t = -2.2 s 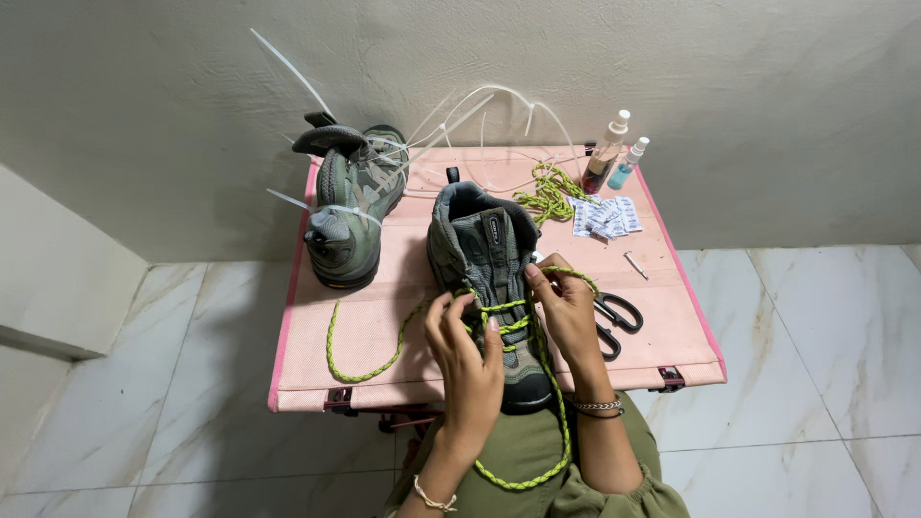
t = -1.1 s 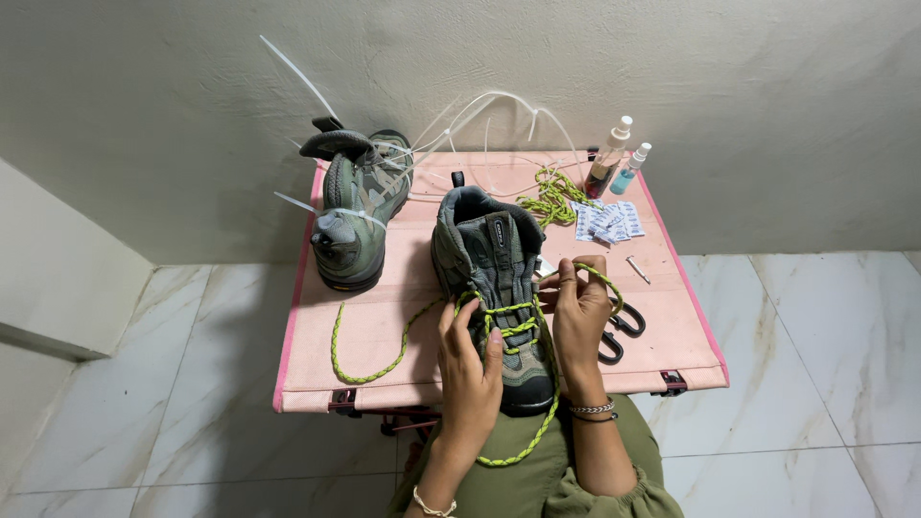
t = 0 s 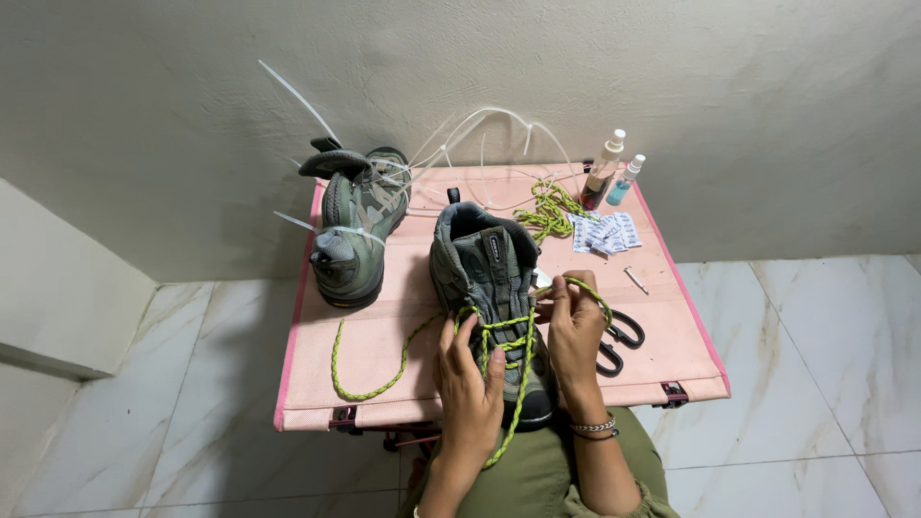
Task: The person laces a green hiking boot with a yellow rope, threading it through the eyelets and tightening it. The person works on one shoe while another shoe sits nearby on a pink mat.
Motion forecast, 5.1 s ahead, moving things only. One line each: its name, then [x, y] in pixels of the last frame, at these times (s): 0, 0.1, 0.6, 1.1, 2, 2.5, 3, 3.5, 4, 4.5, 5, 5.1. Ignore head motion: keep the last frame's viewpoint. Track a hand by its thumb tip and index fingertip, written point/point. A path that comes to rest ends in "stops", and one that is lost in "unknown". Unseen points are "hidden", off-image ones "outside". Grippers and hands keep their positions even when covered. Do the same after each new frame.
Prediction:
left hand: [497, 352]/[473, 319] [496, 353]/[472, 319] [501, 355]/[474, 320] [490, 343]/[470, 321] [468, 340]/[450, 315] [474, 340]/[460, 315] [486, 343]/[462, 316] [480, 351]/[462, 316] [578, 388]/[511, 349] [550, 391]/[468, 334] [557, 395]/[452, 331] [556, 396]/[454, 331]
right hand: [558, 279]/[554, 286] [561, 278]/[555, 287] [551, 269]/[552, 283] [523, 293]/[536, 307] [541, 273]/[540, 283] [528, 287]/[534, 291] [533, 282]/[539, 289] [558, 260]/[565, 272] [526, 284]/[546, 295] [565, 264]/[574, 279] [521, 292]/[542, 304] [521, 290]/[542, 301]

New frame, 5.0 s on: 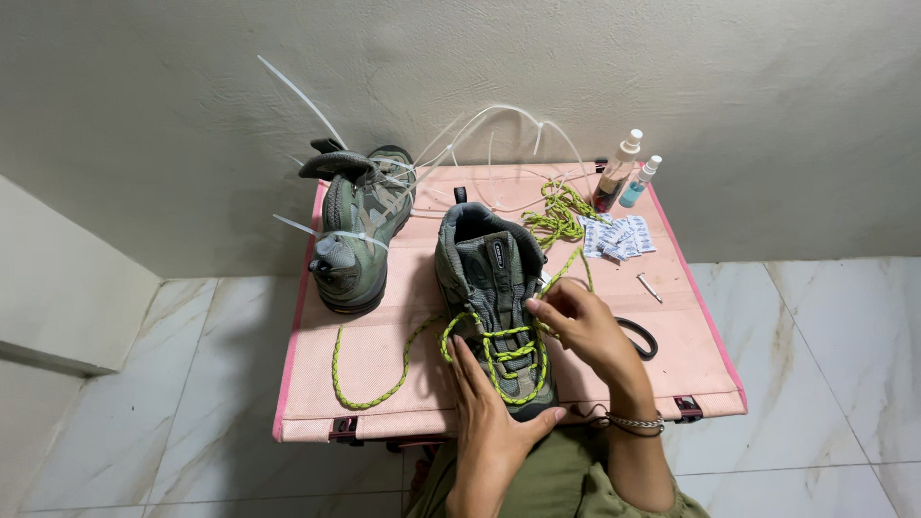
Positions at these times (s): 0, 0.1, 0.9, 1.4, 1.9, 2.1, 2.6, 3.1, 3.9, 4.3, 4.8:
left hand: [564, 409]/[456, 341] [563, 410]/[459, 341] [561, 410]/[461, 342] [559, 408]/[460, 342] [559, 411]/[461, 343] [559, 410]/[460, 342] [561, 407]/[462, 342] [560, 409]/[461, 343] [533, 378]/[448, 341] [401, 376]/[430, 364] [548, 394]/[525, 345]
right hand: [529, 302]/[551, 315] [529, 301]/[551, 313] [532, 298]/[553, 314] [564, 272]/[573, 290] [559, 278]/[564, 288] [570, 271]/[572, 282] [527, 299]/[548, 298] [527, 291]/[546, 289] [555, 277]/[568, 282] [554, 301]/[571, 282] [514, 348]/[500, 356]

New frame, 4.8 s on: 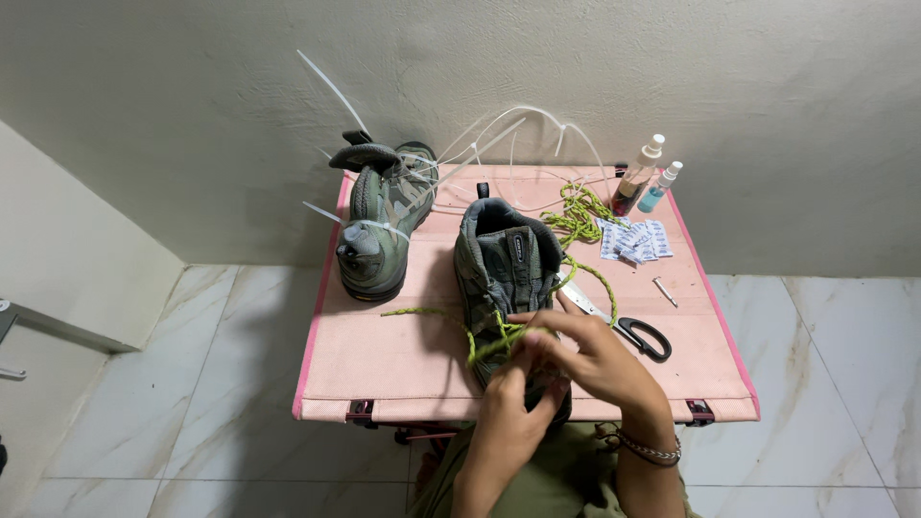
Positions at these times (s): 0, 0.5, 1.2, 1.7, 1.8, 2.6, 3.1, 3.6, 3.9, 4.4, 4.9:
green hiking boot with yellow lace: [512, 308] [512, 308] [512, 308] [512, 308] [512, 308] [512, 308] [516, 307] [519, 309] [516, 309] [489, 306] [475, 310]
yellow-green rope lace: [509, 334] [522, 347] [528, 337] [524, 342] [526, 344] [527, 344] [530, 333] [540, 340] [528, 331] [490, 328] [476, 325]
left hand: [561, 384]/[539, 336] [405, 354]/[434, 345] [483, 350]/[522, 343] [455, 358]/[485, 340] [489, 361]/[520, 352] [398, 361]/[423, 349] [521, 361]/[523, 332] [571, 262]/[541, 222] [557, 260]/[535, 219] [487, 261]/[475, 220] [469, 271]/[487, 267]
right hand: [530, 335]/[516, 344] [551, 332]/[541, 339] [501, 395]/[518, 404] [588, 295]/[618, 276] [601, 288]/[596, 285] [617, 281]/[597, 265] [576, 301]/[563, 295] [560, 311]/[561, 313] [549, 313]/[545, 307] [511, 307]/[512, 311] [494, 298]/[497, 307]

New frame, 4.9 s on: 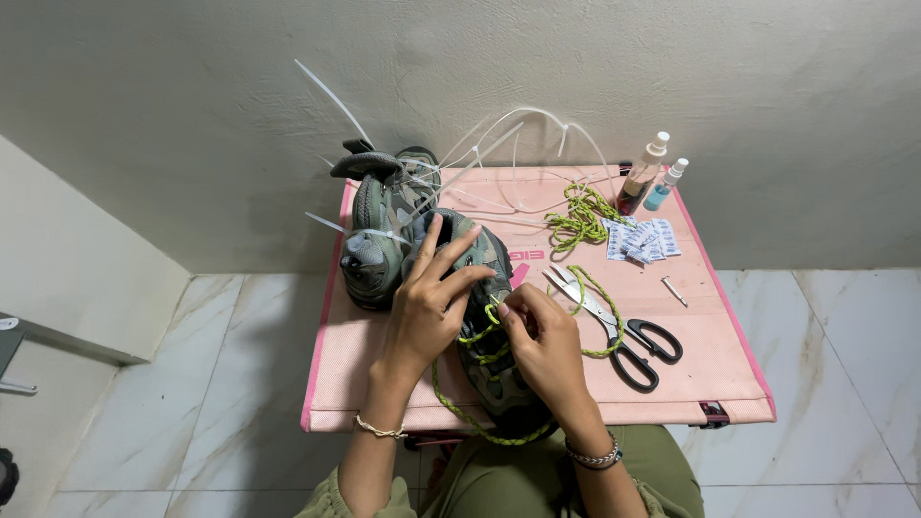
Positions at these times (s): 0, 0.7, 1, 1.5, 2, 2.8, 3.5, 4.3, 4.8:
green hiking boot with yellow lace: [484, 319] [493, 316] [495, 317] [508, 316] [521, 315] stops
yellow-green rope lace: [485, 334] [497, 330] [503, 333] [519, 333] [541, 333] [541, 329] [532, 329] [531, 341] [531, 331]
left hand: [476, 279]/[494, 275] [512, 299]/[516, 267] [506, 283]/[519, 258] [541, 278]/[548, 255] [516, 318]/[511, 313] [522, 307]/[521, 307] [477, 298]/[480, 302] [515, 312]/[515, 312] [506, 307]/[512, 307]
right hand: [502, 306]/[505, 314] [514, 305]/[516, 306] [522, 305]/[520, 308] [542, 300]/[541, 305] [554, 304]/[558, 310] [555, 313]/[558, 317] [553, 295]/[552, 289] [530, 306]/[546, 303] [551, 312]/[546, 301]

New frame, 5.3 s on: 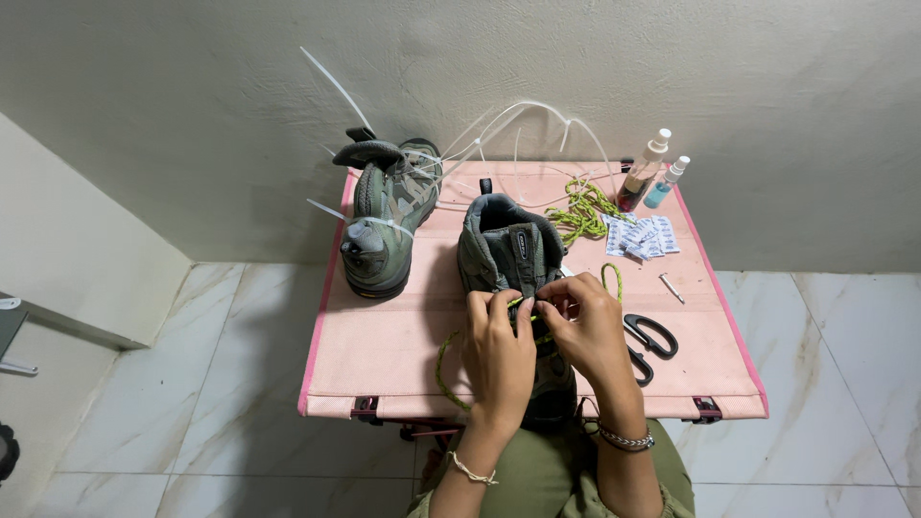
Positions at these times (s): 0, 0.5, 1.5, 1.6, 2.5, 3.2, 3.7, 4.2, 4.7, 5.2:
yellow-green rope lace: [534, 322] [527, 323] [533, 323] [531, 323] [529, 325] [531, 322] [533, 322] [536, 318] [529, 322] [559, 316]
left hand: [527, 301]/[518, 301] [517, 296]/[516, 300] [516, 296]/[518, 298] [515, 297]/[519, 298] [504, 300]/[511, 293] [519, 295]/[519, 293] [517, 289]/[515, 294] [496, 305]/[493, 293] [508, 310]/[507, 301] [543, 313]/[541, 310]
right hand: [542, 307]/[542, 294] [539, 305]/[541, 295] [535, 292]/[538, 297] [536, 291]/[539, 295] [527, 299]/[535, 299] [540, 299]/[545, 287] [543, 300]/[546, 285] [630, 269]/[632, 263] [539, 310]/[551, 304] [654, 305]/[655, 294]

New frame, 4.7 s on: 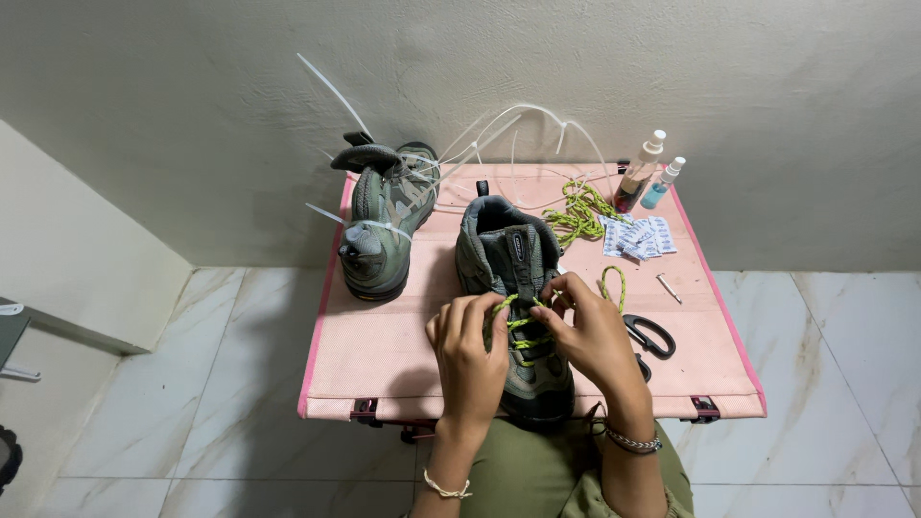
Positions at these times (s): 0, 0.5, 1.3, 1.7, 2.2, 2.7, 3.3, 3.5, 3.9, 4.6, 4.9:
yellow-green rope lace: [525, 322] [554, 316] [543, 323] [554, 327] [547, 327] [559, 327] [554, 331] [541, 326] stops
left hand: [504, 310]/[503, 302] [538, 313]/[537, 310] [521, 329]/[506, 309] [533, 320]/[547, 310] [569, 375]/[584, 362] [511, 326]/[528, 311] [557, 267]/[568, 255] [542, 271]/[563, 253] [547, 278]/[553, 250] stops
right hand: [535, 310]/[547, 304] [647, 304]/[649, 293] [590, 324]/[581, 354] [580, 325]/[565, 309] [548, 348]/[546, 335] [620, 286]/[598, 276] [564, 301]/[573, 295] [548, 307]/[551, 304] [540, 300]/[538, 304] stops

